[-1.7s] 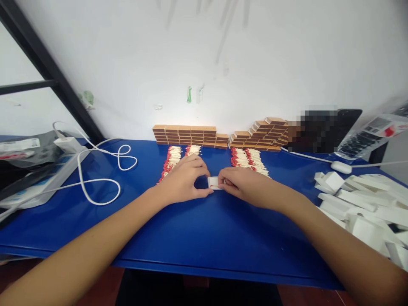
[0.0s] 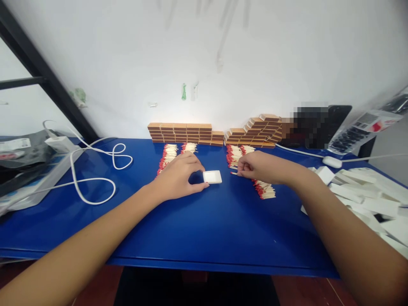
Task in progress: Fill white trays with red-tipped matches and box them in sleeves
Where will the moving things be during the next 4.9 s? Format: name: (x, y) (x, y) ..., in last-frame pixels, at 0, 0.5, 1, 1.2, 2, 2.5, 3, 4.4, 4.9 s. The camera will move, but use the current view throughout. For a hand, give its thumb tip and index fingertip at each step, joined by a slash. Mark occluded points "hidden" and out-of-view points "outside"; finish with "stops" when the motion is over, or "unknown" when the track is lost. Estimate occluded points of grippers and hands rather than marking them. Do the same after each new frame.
pinch of red-tipped matches: (236, 173) (214, 177) hidden hidden hidden hidden hidden hidden hidden
pinch of red-tipped matches: hidden hidden hidden (234, 168) (212, 181) hidden hidden hidden hidden
right hand: (240, 176)/(245, 178) (219, 176)/(221, 180) (240, 161)/(242, 165) (238, 169)/(241, 173) (217, 180)/(219, 184) (244, 166)/(244, 168) (239, 170)/(240, 173) (232, 160)/(234, 165) (243, 166)/(241, 169)

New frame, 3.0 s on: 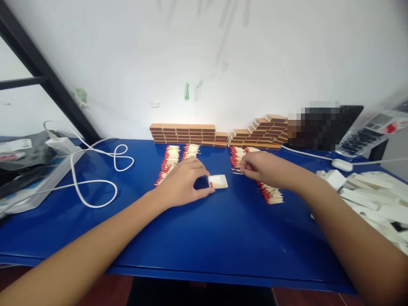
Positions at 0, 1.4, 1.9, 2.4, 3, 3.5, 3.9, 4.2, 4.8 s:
pinch of red-tipped matches: hidden (238, 169) (239, 168) (235, 169) (230, 172) (228, 175) (216, 178) (218, 179) hidden
right hand: (244, 171)/(246, 174) (238, 161)/(239, 165) (248, 167)/(247, 169) (235, 166)/(240, 170) (236, 170)/(238, 172) (232, 173)/(234, 177) (223, 175)/(224, 179) (223, 176)/(225, 180) (234, 161)/(235, 166)

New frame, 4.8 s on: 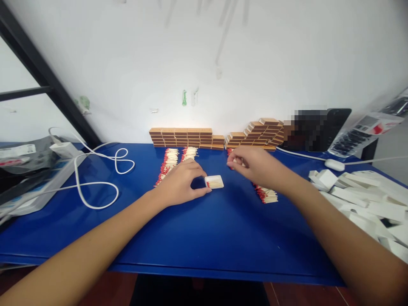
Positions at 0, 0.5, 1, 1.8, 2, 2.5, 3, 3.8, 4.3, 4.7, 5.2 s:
pinch of red-tipped matches: hidden (236, 169) (230, 170) (229, 177) (230, 178) (228, 178) (228, 177) (216, 182) hidden hidden hidden
right hand: (230, 163)/(231, 168) (240, 171)/(241, 173) (233, 171)/(236, 174) (235, 179)/(236, 180) (233, 181)/(237, 182) (234, 180)/(236, 182) (232, 179)/(235, 181) (220, 181)/(223, 185) (223, 179)/(224, 183) (236, 177)/(236, 180) (237, 174)/(238, 173)

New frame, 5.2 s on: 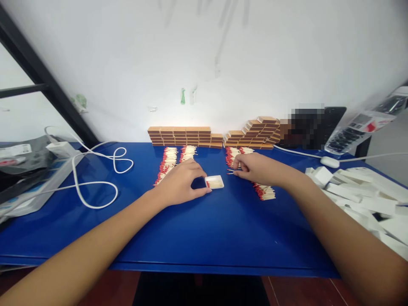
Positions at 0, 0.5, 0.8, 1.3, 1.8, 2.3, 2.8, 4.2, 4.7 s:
pinch of red-tipped matches: (232, 172) (228, 172) (230, 175) (222, 172) hidden hidden hidden hidden hidden
right hand: (236, 172)/(237, 171) (229, 172)/(234, 176) (231, 175)/(235, 177) (226, 172)/(229, 176) (235, 161)/(238, 164) (237, 169)/(239, 172) (239, 171)/(238, 174) (238, 169)/(241, 173) (230, 171)/(238, 173)

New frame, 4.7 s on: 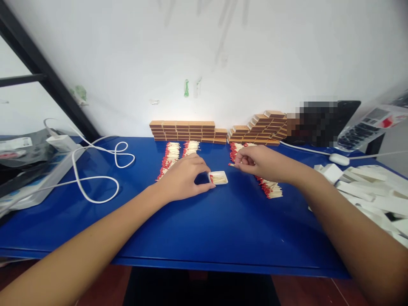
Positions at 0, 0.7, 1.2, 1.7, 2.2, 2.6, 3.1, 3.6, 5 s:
pinch of red-tipped matches: (233, 165) (233, 172) (230, 170) (219, 177) (218, 178) (217, 177) hidden hidden hidden
right hand: (235, 168)/(242, 170) (235, 174)/(239, 176) (231, 169)/(235, 173) (224, 174)/(227, 178) (223, 176)/(226, 182) (222, 176)/(223, 181) (246, 159)/(248, 161) (242, 164)/(244, 167) (241, 163)/(243, 167)

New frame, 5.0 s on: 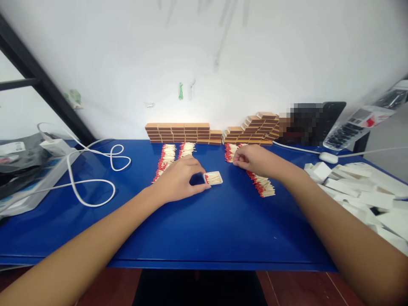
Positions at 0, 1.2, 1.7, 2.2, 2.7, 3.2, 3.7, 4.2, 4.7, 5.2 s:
pinch of red-tipped matches: (234, 162) (223, 166) hidden hidden hidden hidden hidden hidden hidden hidden
pinch of red-tipped matches: hidden hidden hidden hidden hidden (232, 162) (232, 162) (233, 163) (232, 164) (214, 175)
right hand: (237, 163)/(238, 166) (222, 165)/(227, 169) (223, 164)/(223, 168) (234, 163)/(237, 167) (234, 162)/(234, 165) (234, 161)/(231, 162) (233, 162)/(236, 162) (237, 163)/(239, 165) (234, 163)/(238, 167) (217, 174)/(218, 178)

